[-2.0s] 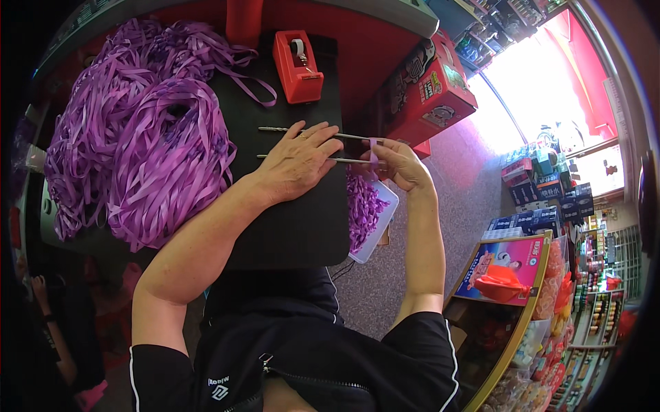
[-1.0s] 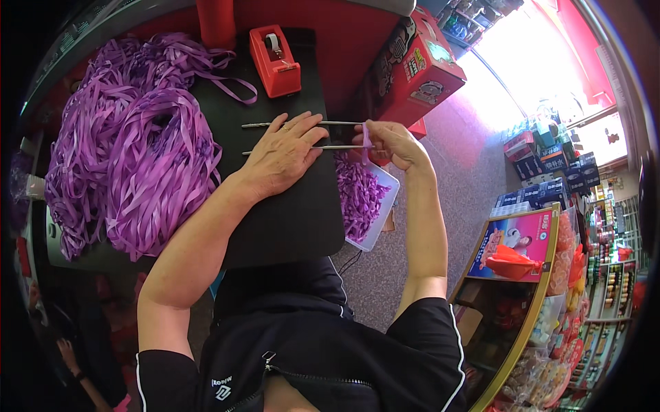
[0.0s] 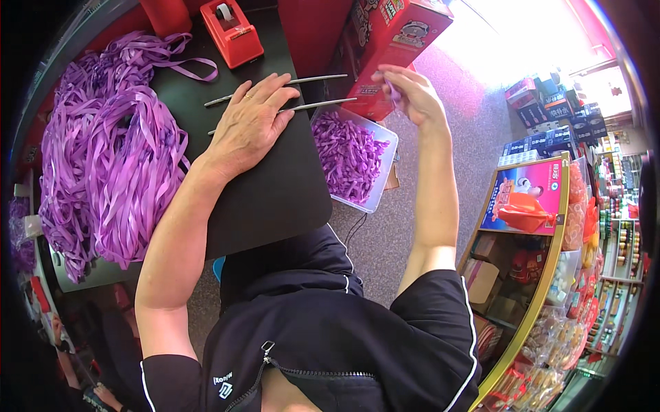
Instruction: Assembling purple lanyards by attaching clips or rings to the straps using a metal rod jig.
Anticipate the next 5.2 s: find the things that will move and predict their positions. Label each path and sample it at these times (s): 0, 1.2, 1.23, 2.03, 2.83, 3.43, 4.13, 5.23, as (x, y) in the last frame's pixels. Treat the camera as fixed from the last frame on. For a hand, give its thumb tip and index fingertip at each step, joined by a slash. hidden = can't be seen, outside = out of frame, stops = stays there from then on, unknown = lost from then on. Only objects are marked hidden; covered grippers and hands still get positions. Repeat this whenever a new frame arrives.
purple lanyard strap loop: hidden hidden hidden (84, 127) (254, 315) (228, 307) (262, 275) (326, 79)
left hand: (289, 113)/(293, 94) (169, 291)/(167, 283) (167, 292)/(164, 284) (173, 306)/(169, 300) (181, 328)/(150, 287) (194, 296)/(192, 285) (233, 289)/(233, 271) (284, 157)/(285, 145)
right hand: (388, 76)/(380, 71) (116, 111)/(107, 107) (115, 113)/(106, 109) (77, 101)/(73, 93) (157, 275)/(150, 253) (202, 275)/(194, 265) (341, 232)/(335, 238) (342, 75)/(338, 77)

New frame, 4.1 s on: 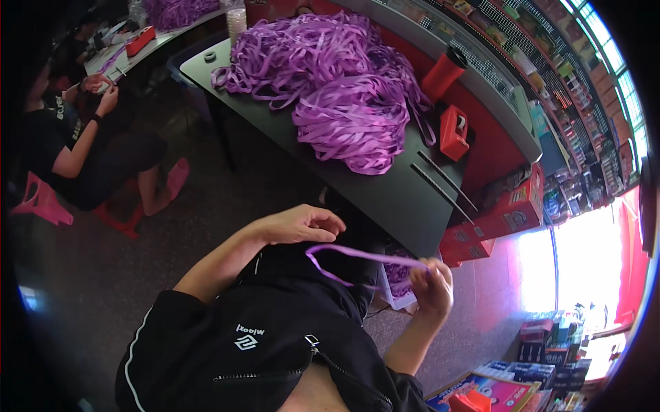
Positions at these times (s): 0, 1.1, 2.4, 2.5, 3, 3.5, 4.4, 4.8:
purple lanyard strap loop: (356, 253) (460, 205) (452, 205) (447, 212) (433, 216) (424, 230) (423, 219) (426, 222)
left hand: (332, 239)/(340, 233) (446, 211)/(448, 208) (461, 195)/(458, 196) (461, 195)/(459, 195) (460, 192)/(457, 191) (462, 191)/(455, 187) stops
right hand: (436, 267)/(425, 271) (469, 210)/(465, 209) (445, 212)/(441, 208) (437, 222)/(433, 219) (404, 247)/(399, 243) (389, 272)/(387, 269) (389, 246)/(389, 247) (397, 252)/(396, 252)

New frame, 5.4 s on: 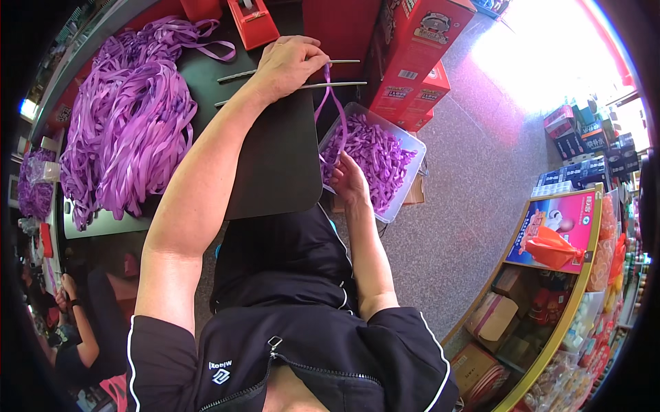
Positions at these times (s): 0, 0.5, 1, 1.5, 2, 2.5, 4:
purple lanyard strap loop: (332, 108) (330, 107) (331, 113) (334, 113) (329, 114) (328, 123) (331, 35)
left hand: (324, 59)/(318, 58) (324, 59)/(317, 60) (325, 60)/(323, 61) (326, 60)/(323, 61) (324, 59)/(323, 62) (325, 60)/(323, 60) (320, 75)/(326, 70)
right hand: (345, 153)/(341, 157) (341, 154)/(339, 154) (332, 162)/(332, 161) (334, 161)/(335, 159) (332, 167)/(332, 163) (331, 189)/(334, 183) outside

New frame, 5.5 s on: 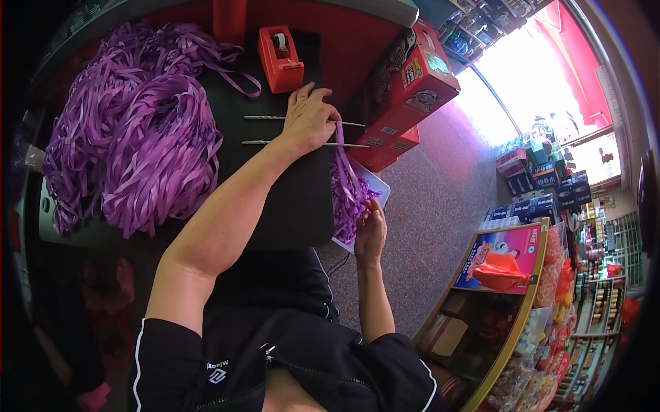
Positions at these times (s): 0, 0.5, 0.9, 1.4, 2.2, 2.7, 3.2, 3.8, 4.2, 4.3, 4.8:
purple lanyard strap loop: (344, 160) (338, 137) (336, 133) (329, 143) (329, 142) (327, 138) (326, 140) (326, 149) (324, 155) (328, 165) (346, 151)
right hand: (374, 210)/(369, 199) (340, 139)/(337, 128) (328, 146)/(325, 140) (326, 178)/(324, 178) (324, 168)/(323, 167) (318, 159)/(316, 160) (319, 166)/(322, 165) (316, 188)/(319, 181) (318, 204)/(321, 199) (323, 217)/(327, 212) (356, 190)/(361, 177)

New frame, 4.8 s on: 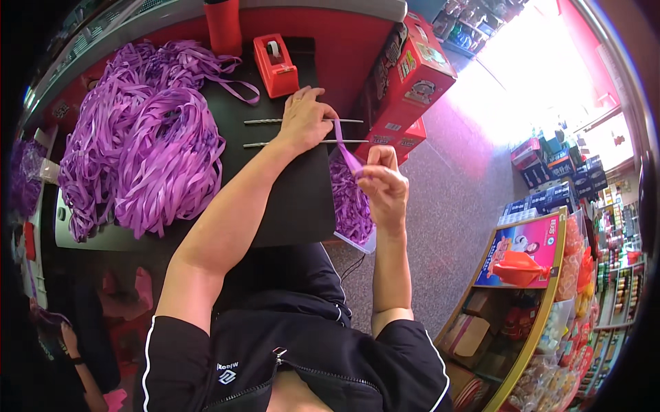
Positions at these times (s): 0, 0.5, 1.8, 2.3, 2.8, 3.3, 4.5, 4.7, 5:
purple lanyard strap loop: (343, 147) (342, 106) (338, 133) (341, 133) (338, 135) (333, 133) stops
left hand: (326, 123)/(333, 117) (327, 125)/(331, 117) (323, 111)/(329, 102) (334, 100)/(343, 114) (313, 108)/(337, 118) (310, 111)/(342, 114) (310, 110)/(338, 99) (308, 110)/(341, 99) (302, 108)/(337, 106)
right hand: (353, 184)/(357, 170) (352, 83)/(344, 73) (353, 140)/(345, 154) (362, 127)/(347, 146) (375, 84)/(366, 83) (288, 49)/(292, 58) (305, 74)/(306, 83) stops

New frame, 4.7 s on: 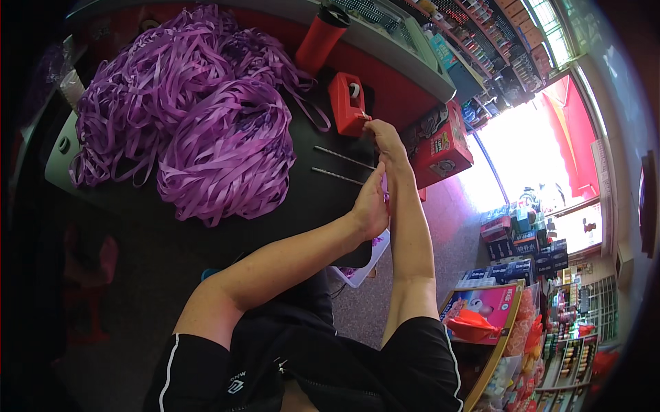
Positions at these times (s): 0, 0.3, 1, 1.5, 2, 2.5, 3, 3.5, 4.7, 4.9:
piece of clear tape: (365, 116) (362, 116) hidden hidden (388, 179) (379, 179) (377, 180) (373, 182) hidden hidden
left hand: (383, 162)/(401, 160) (382, 160)/(391, 163) (390, 177)/(389, 175) (385, 177)/(386, 176) (377, 173)/(376, 166) unknown
right hand: (366, 122)/(363, 126) (365, 123)/(363, 127) (404, 175)/(397, 187) (408, 171)/(393, 174) (393, 183)/(390, 184) (383, 181)/(382, 182) (380, 180)/(386, 184) (378, 184)/(368, 177) (379, 186)/(373, 184) (382, 181)/(377, 184)

